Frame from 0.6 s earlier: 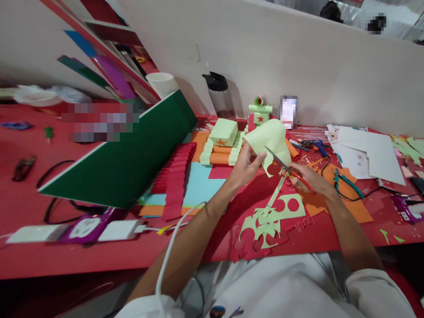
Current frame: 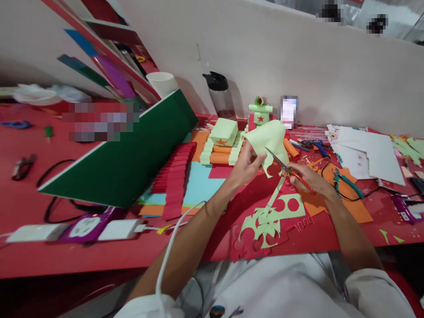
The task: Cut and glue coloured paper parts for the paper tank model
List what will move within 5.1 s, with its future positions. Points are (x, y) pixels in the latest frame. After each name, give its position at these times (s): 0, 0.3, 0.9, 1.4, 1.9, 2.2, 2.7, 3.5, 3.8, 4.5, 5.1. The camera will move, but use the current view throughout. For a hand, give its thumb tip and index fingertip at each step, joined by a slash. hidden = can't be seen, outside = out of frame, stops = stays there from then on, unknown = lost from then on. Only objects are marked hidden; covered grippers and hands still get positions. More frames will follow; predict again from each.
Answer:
light green paper sheet: (269, 142) (270, 142) (271, 144) (269, 144) (267, 143) (270, 145) (280, 147) (281, 150) stops
left hand: (268, 153)/(264, 139) (271, 155)/(266, 140) (268, 152)/(264, 143) (269, 153)/(265, 142) (271, 157)/(268, 141) (270, 155)/(267, 142) (267, 153)/(254, 134) (272, 155)/(269, 138) stops
right hand: (283, 180)/(284, 178) (285, 182)/(283, 177) (281, 179)/(281, 176) (283, 177)/(284, 178) (283, 181)/(286, 180) (283, 176)/(286, 179) (276, 175)/(279, 173) (281, 177)/(282, 177) stops

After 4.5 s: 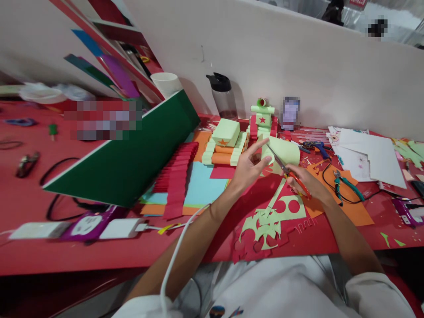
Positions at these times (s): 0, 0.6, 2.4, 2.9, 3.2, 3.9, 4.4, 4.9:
scissors with red and yellow handles: (287, 171) (287, 170) (304, 189) (304, 189) (300, 189) (300, 189) (319, 182) (310, 174)
light green paper sheet: (282, 153) (282, 152) (276, 157) (279, 168) (274, 168) (281, 164) (282, 164) (287, 167)
left hand: (274, 157)/(270, 139) (274, 156)/(271, 140) (267, 158)/(265, 144) (266, 159)/(267, 143) (267, 159)/(267, 146) (278, 157)/(276, 143) (281, 156)/(279, 142) (286, 159)/(281, 143)
right hand: (280, 179)/(281, 177) (282, 178)/(283, 178) (292, 129)/(296, 114) (300, 159)/(297, 155) (306, 199)/(300, 190) (312, 194)/(304, 191) (323, 194)/(315, 181) (308, 187)/(301, 181)

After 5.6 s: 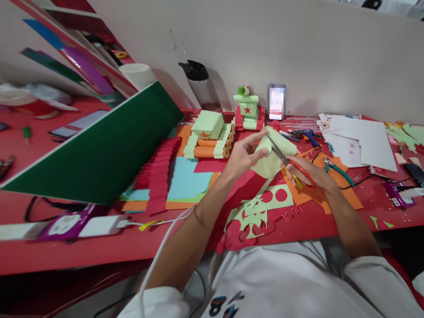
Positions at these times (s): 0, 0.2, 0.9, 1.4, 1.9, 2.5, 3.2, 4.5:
scissors with red and yellow handles: (287, 162) (286, 162) (285, 161) (285, 162) (284, 162) (283, 157) (276, 164) (280, 162)
light green paper sheet: (274, 152) (275, 151) (277, 145) (277, 146) (277, 145) (271, 143) (276, 144) (275, 147)
left hand: (271, 150)/(270, 132) (273, 151)/(271, 131) (273, 153)/(271, 132) (273, 153)/(272, 131) (272, 154)/(272, 131) (258, 142)/(254, 134) (268, 140)/(264, 162) (272, 146)/(262, 162)
right hand: (283, 166)/(280, 170) (281, 167)/(278, 169) (280, 166)/(280, 169) (279, 168)/(279, 168) (278, 170)/(282, 171) (277, 166)/(278, 164) (266, 171)/(272, 171) (272, 169)/(276, 169)

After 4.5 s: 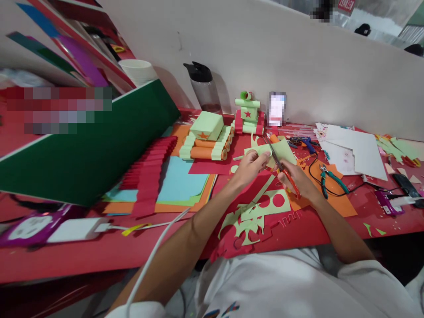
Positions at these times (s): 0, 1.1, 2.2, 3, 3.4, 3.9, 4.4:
scissors with red and yellow handles: (280, 167) (278, 167) (279, 167) (279, 167) (279, 167) (279, 167) (291, 158)
light green paper sheet: (276, 152) (278, 154) (284, 158) (287, 161) (289, 163) (288, 163) (266, 205)
small round light green paper piece: hidden hidden (263, 149) (264, 150) (264, 151) (264, 152) (253, 145)
left hand: (273, 151)/(262, 167) (269, 145)/(264, 161) (271, 147)/(261, 163) (272, 149)/(262, 164) (271, 151)/(261, 165) (271, 154)/(260, 165) (260, 146)/(251, 158)
right hand: (273, 173)/(275, 174) (273, 173)/(274, 175) (275, 173)/(275, 174) (275, 172)/(277, 175) (274, 172)/(278, 177) (274, 173)/(278, 176) (287, 162)/(285, 166)

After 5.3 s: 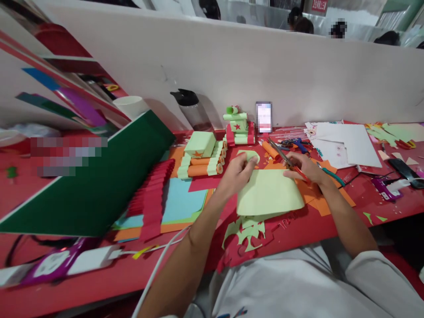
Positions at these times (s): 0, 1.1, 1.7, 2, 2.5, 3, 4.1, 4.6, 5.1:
scissors with red and yellow handles: (290, 164) (279, 163) (285, 158) (281, 159) (268, 169) stops
small round light green paper piece: (250, 157) (265, 169) (268, 161) (259, 156) (253, 155) stops
left hand: (257, 158)/(247, 169) (275, 174)/(258, 179) (272, 166)/(261, 174) (260, 159)/(255, 169) (256, 155)/(249, 164) (257, 156)/(252, 164) stops
right hand: (282, 177)/(285, 167) (269, 177)/(273, 166) (271, 164)/(277, 154) (271, 165)/(274, 159) (260, 177)/(267, 177) (261, 175)/(268, 177) (259, 176)/(269, 178) (261, 177)/(268, 176) (262, 174)/(270, 178)

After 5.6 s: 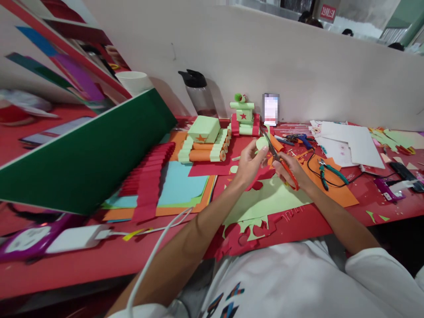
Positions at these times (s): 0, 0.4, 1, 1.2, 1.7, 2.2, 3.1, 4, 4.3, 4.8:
left hand: (271, 145)/(265, 151) (267, 143)/(263, 153) (268, 145)/(261, 155) (268, 146)/(261, 155) (267, 146)/(261, 155) (267, 142)/(266, 153) (268, 146)/(261, 157) stops

